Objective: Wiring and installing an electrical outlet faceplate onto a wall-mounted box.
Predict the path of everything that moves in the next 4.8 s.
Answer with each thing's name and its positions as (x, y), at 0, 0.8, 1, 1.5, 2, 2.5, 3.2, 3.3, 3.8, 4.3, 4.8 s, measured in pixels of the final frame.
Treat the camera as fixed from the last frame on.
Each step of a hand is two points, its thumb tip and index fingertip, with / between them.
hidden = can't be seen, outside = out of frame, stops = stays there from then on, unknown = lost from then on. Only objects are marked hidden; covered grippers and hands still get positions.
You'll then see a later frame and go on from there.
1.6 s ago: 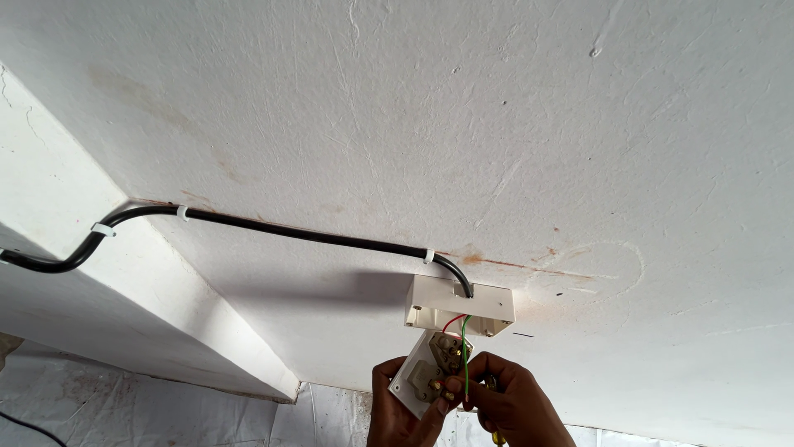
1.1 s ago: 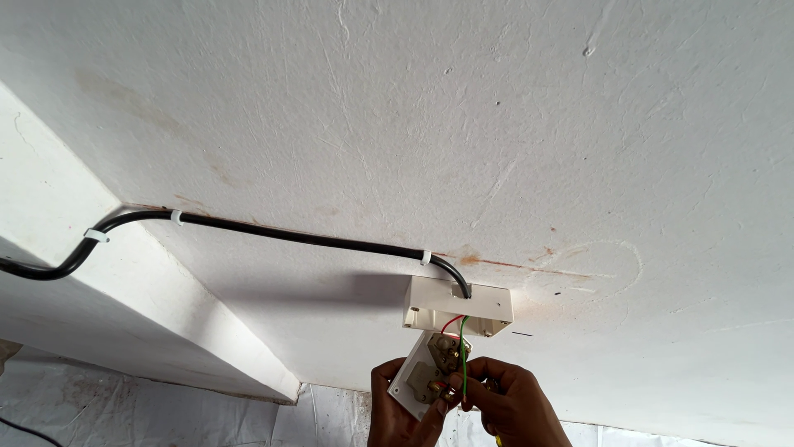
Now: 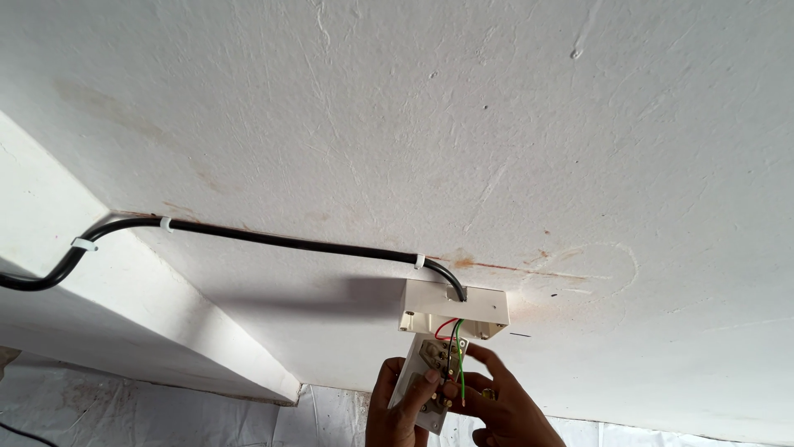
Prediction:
white outlet faceplate: (429, 381) (437, 384) (439, 383) (438, 383) (442, 378) (444, 378) (440, 376) (442, 379) (422, 402) (404, 376) (403, 361)
yellow screwdriver: (488, 395) (496, 398) (500, 397) (548, 407) (522, 397) (508, 404) (553, 408) (542, 380) (483, 364) hidden hidden
left hand: (432, 372)/(419, 365) (454, 381)/(444, 356) (453, 381)/(442, 351) (457, 380)/(448, 352) (460, 373)/(450, 348) (463, 376)/(450, 348) (461, 372)/(446, 348) (462, 370)/(450, 353) (422, 406)/(423, 377) (409, 392)/(407, 343) (414, 397)/(395, 324)
right hand: (448, 378)/(460, 358) (465, 389)/(464, 354) (470, 396)/(468, 352) (559, 391)/(578, 366) (531, 388)/(539, 379) (517, 410)/(525, 373) (558, 396)/(563, 357) (532, 385)/(526, 358) (454, 348)/(455, 335) (440, 360)/(436, 361) (433, 353)/(434, 359)

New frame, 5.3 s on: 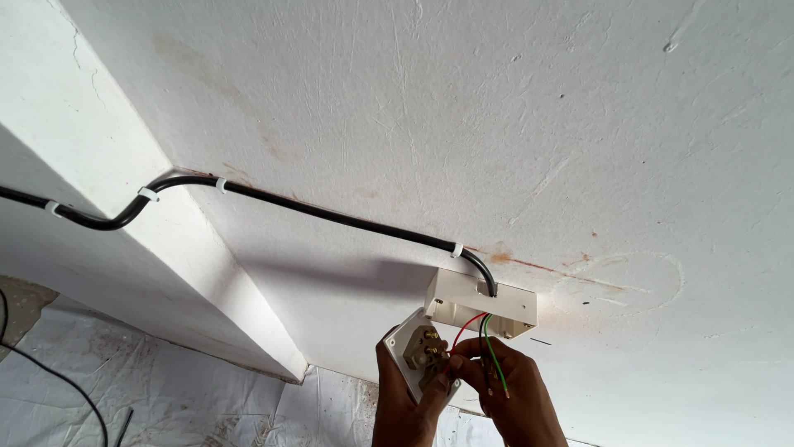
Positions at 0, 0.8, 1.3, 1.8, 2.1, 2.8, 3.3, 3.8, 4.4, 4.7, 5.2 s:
white outlet faceplate: (422, 355) (429, 364) (437, 362) (440, 364) (442, 363) (437, 360) (440, 359) (438, 355) (431, 350) stops
yellow screwdriver: hidden (515, 426) (525, 403) (526, 389) (524, 390) (514, 385) (516, 379) (518, 381) (504, 372) (496, 375) (494, 372)
left hand: (439, 381)/(413, 322) (455, 361)/(427, 329) (462, 359)/(435, 324) (467, 361)/(439, 327) (466, 359)/(439, 330) (464, 357)/(438, 328) (465, 357)/(437, 324) (465, 357)/(435, 324) (460, 354)/(428, 325) stops
right hand: (455, 355)/(457, 362) (461, 360)/(460, 367) (524, 387)/(522, 348) (534, 384)/(540, 375) (529, 385)/(545, 374) (522, 397)/(543, 362) (519, 391)/(535, 351) (527, 396)/(531, 377) (510, 410)/(490, 363) (497, 387)/(487, 379) (499, 381)/(495, 381)

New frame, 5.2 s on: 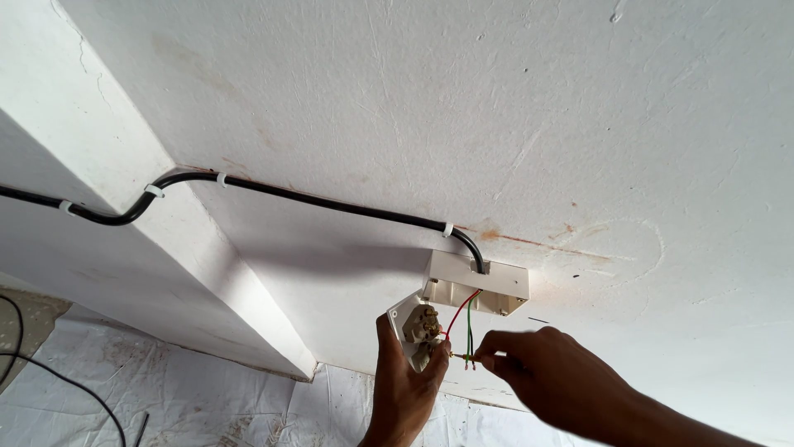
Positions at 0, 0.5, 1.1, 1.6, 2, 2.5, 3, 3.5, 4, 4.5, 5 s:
white outlet faceplate: (419, 338) (416, 339) (419, 339) (434, 355) (437, 363) (437, 358) (436, 361) (437, 358) (439, 354) (444, 348) (447, 348)
yellow screwdriver: (484, 360) (484, 358) (479, 359) (538, 365) (505, 370) (558, 389) (510, 377) (505, 343) (500, 337) (501, 335) (496, 342)
green wire: (469, 330) (469, 330) (469, 330) (469, 330) (486, 335) stops
thin black wire: (471, 335) (471, 335) (471, 335) (471, 335) (483, 337) (482, 342) (473, 337) (485, 325) (482, 317) stops
left hand: (446, 347)/(415, 314) (445, 347)/(413, 313) (446, 348)/(413, 311) (438, 346)/(413, 302) (436, 348)/(416, 310) (437, 344)/(418, 305) (440, 350)/(420, 304) (443, 346)/(415, 301) (447, 346)/(416, 307) (452, 346)/(421, 304) (458, 344)/(439, 312)
right hand: (488, 369)/(485, 369) (511, 392)/(483, 359) (486, 352)/(488, 370) (513, 380)/(511, 360) (486, 371)/(476, 358) (517, 389)/(510, 373) (478, 363)/(474, 354) (469, 346)/(473, 348) (471, 337)/(474, 336) (479, 336)/(476, 330) (467, 338)/(470, 329)

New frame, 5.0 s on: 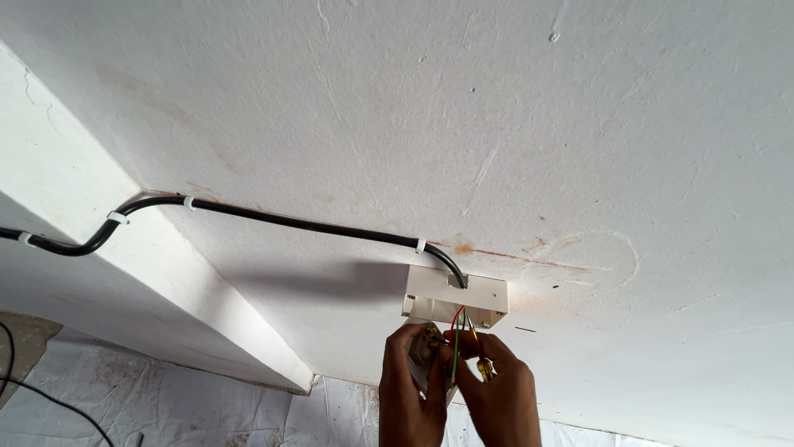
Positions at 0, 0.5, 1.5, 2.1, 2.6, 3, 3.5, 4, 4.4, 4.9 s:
yellow screwdriver: (479, 351) (481, 345) (480, 351) (530, 374) (475, 348) (473, 345) (475, 341) (467, 339) stops
left hand: (440, 354)/(422, 322) (448, 359)/(429, 329) (435, 336)/(419, 326) (438, 339)/(427, 322) (439, 337)/(433, 324) (439, 336)/(435, 323) (439, 337)/(436, 328) (441, 341)/(436, 329) (444, 342)/(436, 327) (449, 347)/(439, 330)
right hand: (450, 348)/(454, 338) (451, 347)/(456, 342) (454, 345)/(452, 340) (524, 386)/(533, 358) (484, 360)/(476, 338) (486, 360)/(475, 339) (490, 359)/(477, 337) (484, 352)/(477, 337) (489, 359)/(473, 332) (492, 364)/(475, 334)

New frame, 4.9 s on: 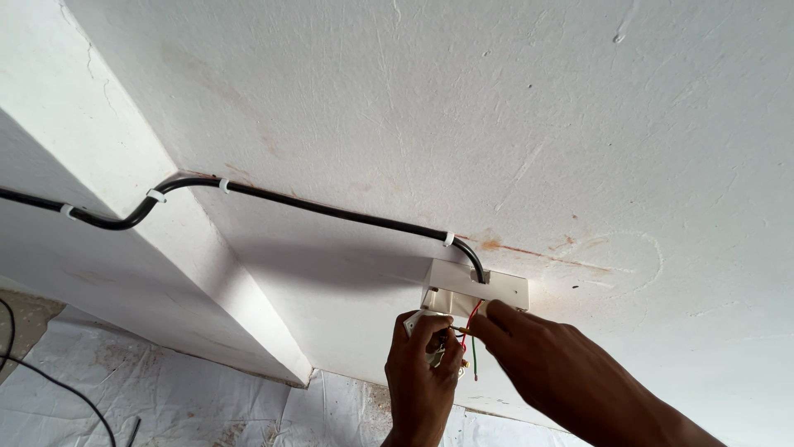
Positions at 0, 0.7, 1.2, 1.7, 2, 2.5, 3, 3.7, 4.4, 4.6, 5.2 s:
white outlet faceplate: (435, 348) (433, 348) (435, 347) (436, 346) (436, 346) (436, 339) (450, 352) (461, 354) (455, 344) stops
yellow screwdriver: (476, 333) (483, 339) (477, 331) (486, 340) (489, 336) (493, 329) (521, 345) (506, 330) (477, 326) (472, 327) (468, 328)
green wire: (474, 346) (474, 346) (474, 346) (474, 346) (474, 346) (474, 346) (474, 346) (488, 303) (492, 290) (486, 294) (489, 298)
left hand: (461, 340)/(451, 323) (458, 340)/(447, 318) (459, 339)/(449, 322) (458, 339)/(450, 320) (460, 339)/(452, 321) (455, 334)/(449, 316) (462, 338)/(453, 311) (448, 345)/(449, 315) (449, 338)/(437, 304) stops
right hand: (503, 359)/(487, 329) (496, 362)/(479, 330) (509, 362)/(479, 326) (487, 353)/(484, 339) (495, 371)/(462, 333) (471, 331)/(468, 329) (498, 361)/(485, 337) (489, 344)/(483, 335) (472, 338)/(468, 322) (470, 338)/(469, 323) (468, 342)/(463, 319)

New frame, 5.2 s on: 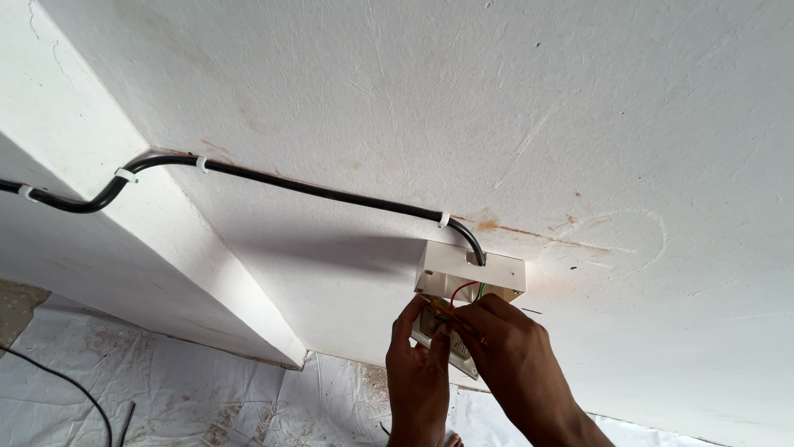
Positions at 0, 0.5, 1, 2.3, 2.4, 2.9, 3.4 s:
yellow screwdriver: (458, 322) (470, 327) (475, 330) (481, 324) (478, 328) (472, 341) (513, 367)
green wire: (480, 292) (476, 293) (476, 298) (477, 296) (476, 297) (476, 301) (467, 311)
right hand: (458, 336)/(453, 312) (458, 333)/(458, 312) (465, 332)/(469, 320) (463, 325)/(470, 316) (462, 326)/(469, 317) (465, 340)/(463, 321) (517, 374)/(509, 350)

